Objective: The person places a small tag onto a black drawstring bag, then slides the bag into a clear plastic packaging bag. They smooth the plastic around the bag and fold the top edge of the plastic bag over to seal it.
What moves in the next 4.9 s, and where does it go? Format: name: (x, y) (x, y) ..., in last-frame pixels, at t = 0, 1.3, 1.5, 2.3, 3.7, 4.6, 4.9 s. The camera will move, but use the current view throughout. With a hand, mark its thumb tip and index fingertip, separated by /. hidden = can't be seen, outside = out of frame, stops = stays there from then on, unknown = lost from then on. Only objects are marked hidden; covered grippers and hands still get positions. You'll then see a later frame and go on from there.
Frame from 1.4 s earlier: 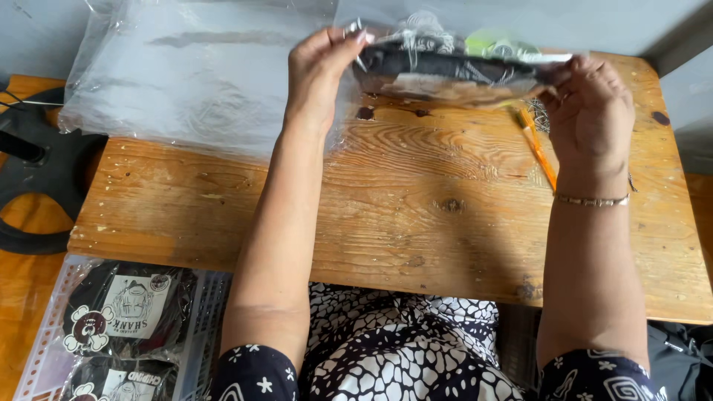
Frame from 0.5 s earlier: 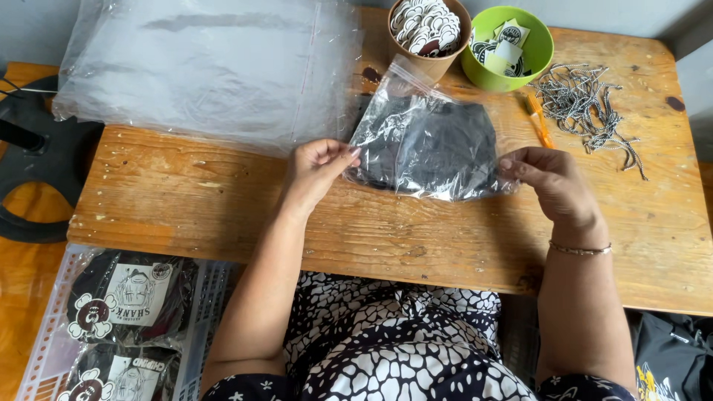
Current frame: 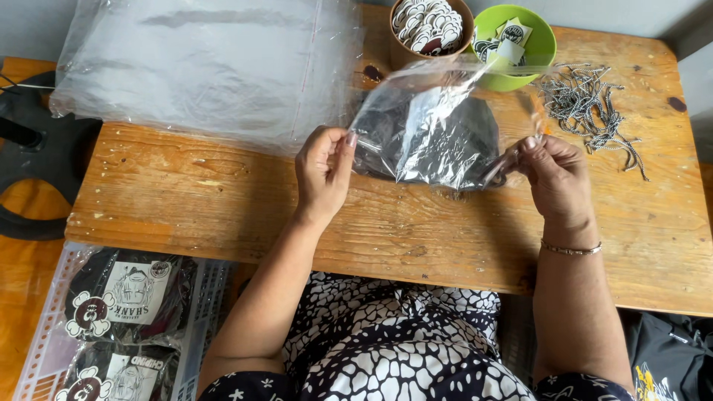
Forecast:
left hand: (352, 139)/(354, 142) (336, 129)/(343, 132) (335, 130)/(339, 136) (337, 137)/(335, 140) (414, 128)/(398, 107) (412, 135)/(396, 107) (411, 137)/(395, 109)
right hand: (527, 142)/(515, 155) (528, 130)/(511, 155) (521, 127)/(505, 155) (498, 117)/(491, 139) (416, 135)/(443, 93) (413, 139)/(442, 93) (413, 143)/(441, 93)

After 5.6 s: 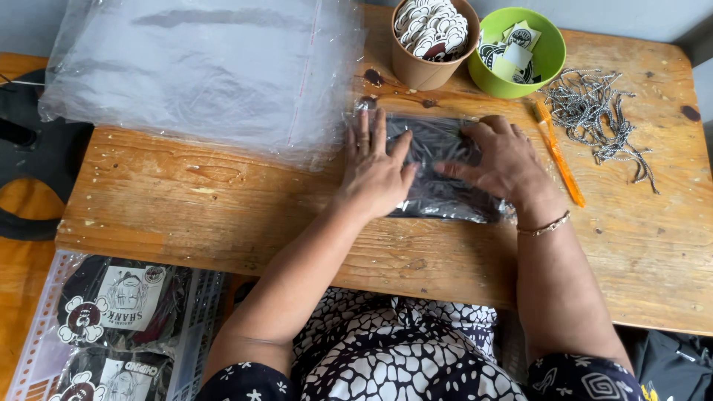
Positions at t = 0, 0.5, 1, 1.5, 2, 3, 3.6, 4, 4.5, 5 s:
left hand: (417, 163)/(408, 138) (422, 133)/(404, 115) (431, 155)/(412, 121) (423, 161)/(410, 123) (429, 161)/(411, 122) (436, 157)/(410, 122) (421, 160)/(409, 124) stops
right hand: (434, 164)/(463, 130) (447, 146)/(471, 123) (449, 151)/(472, 125) (412, 161)/(425, 126) (439, 133)/(468, 100) (427, 163)/(440, 121) (420, 157)/(431, 122) (443, 144)/(486, 110) (438, 147)/(470, 113) (419, 159)/(433, 122)

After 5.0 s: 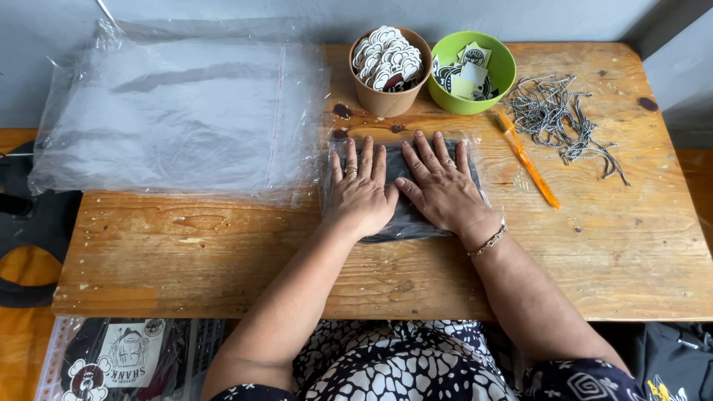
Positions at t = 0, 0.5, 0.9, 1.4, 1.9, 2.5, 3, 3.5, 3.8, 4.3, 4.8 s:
black pouch in clear plastic bag: (403, 189) (409, 189) (410, 187) (411, 183) (413, 157) (414, 138) (411, 172) stops
left hand: (395, 187)/(381, 151) (394, 189)/(371, 147) (387, 181)/(370, 145) (389, 164)/(367, 132) (362, 230)/(372, 146) (346, 130)/(343, 155) (363, 182)/(338, 152) (383, 153)/(369, 120) (392, 165)/(381, 136) (394, 169)/(381, 137) (386, 143)/(370, 120)
right hand: (395, 183)/(404, 147) (433, 160)/(447, 127) (408, 248)/(389, 180) (408, 236)/(402, 201) (432, 185)/(417, 173) (514, 145)/(517, 106) (465, 154)/(483, 150) (429, 148)/(446, 115) (402, 169)/(416, 134) stops

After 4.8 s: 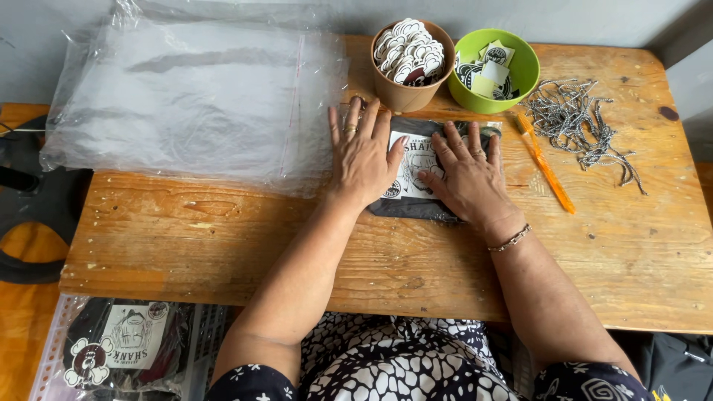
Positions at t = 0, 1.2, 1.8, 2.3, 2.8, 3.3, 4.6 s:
black pouch in clear plastic bag: (421, 168) (425, 167) (424, 166) (426, 167) (424, 181) (417, 188) (421, 187)
left hand: (404, 138)/(388, 114) (406, 150)/(409, 118) (401, 161)/(403, 131) (402, 161)/(403, 134) (420, 168)/(405, 137) (415, 174)/(405, 141) (408, 174)/(395, 138)
right hand: (417, 170)/(434, 137) (404, 169)/(409, 133) (443, 148)/(472, 119) (452, 154)/(468, 126) (432, 154)/(428, 127) (443, 154)/(468, 125) (385, 220)/(415, 171)

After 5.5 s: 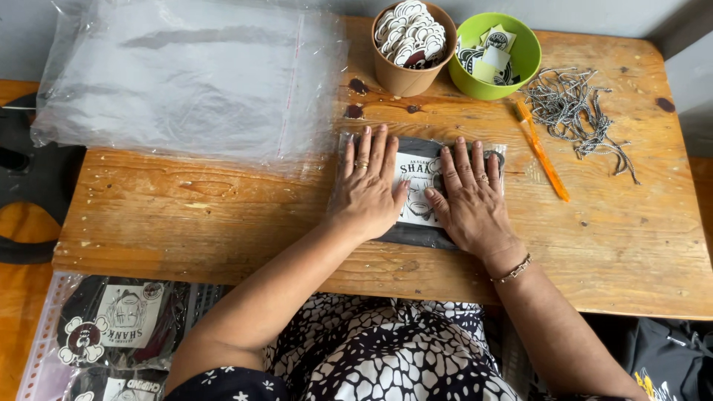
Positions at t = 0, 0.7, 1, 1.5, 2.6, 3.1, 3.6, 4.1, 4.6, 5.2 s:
black pouch in clear plastic bag: (421, 190) (422, 192) (419, 191) (420, 193) (423, 194) (423, 194) (423, 192) (429, 190) (432, 192) (435, 195)
left hand: (407, 179)/(392, 139) (439, 188)/(427, 141) (426, 190)/(412, 149) (425, 196)/(415, 148) (426, 197)/(414, 150) (426, 194)/(412, 150) (429, 178)/(412, 146) (367, 135)/(352, 127) (360, 123)/(349, 121) (356, 128)/(351, 120)
right hand: (424, 193)/(444, 149) (427, 195)/(443, 152) (448, 178)/(463, 143) (385, 181)/(405, 144) (493, 146)/(503, 133) (498, 146)/(500, 136) (501, 145)/(500, 134) (513, 145)/(512, 137) (515, 144)/(514, 136) (518, 142)/(520, 138)

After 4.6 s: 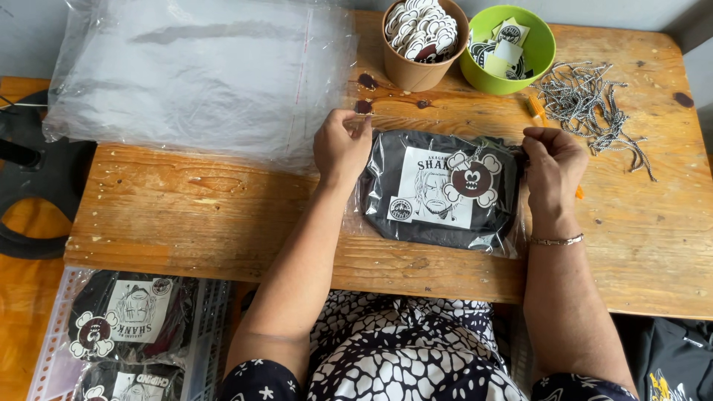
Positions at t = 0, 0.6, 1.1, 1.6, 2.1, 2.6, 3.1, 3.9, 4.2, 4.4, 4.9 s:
left hand: (369, 119)/(358, 117) (365, 124)/(360, 116) (370, 120)/(364, 118) (370, 124)/(359, 116) (362, 126)/(357, 115) (362, 115)/(362, 109) (354, 116)/(354, 104) (361, 129)/(356, 107) (362, 128)/(349, 108) (364, 130)/(351, 108) (427, 150)/(418, 132)
right hand: (526, 140)/(525, 132) (530, 138)/(532, 134) (538, 142)/(539, 135) (539, 145)/(537, 135) (539, 145)/(538, 134) (540, 145)/(538, 135) (532, 152)/(535, 134) (524, 152)/(533, 143) (526, 151)/(531, 137) (526, 146)/(532, 136) (492, 150)/(502, 134)

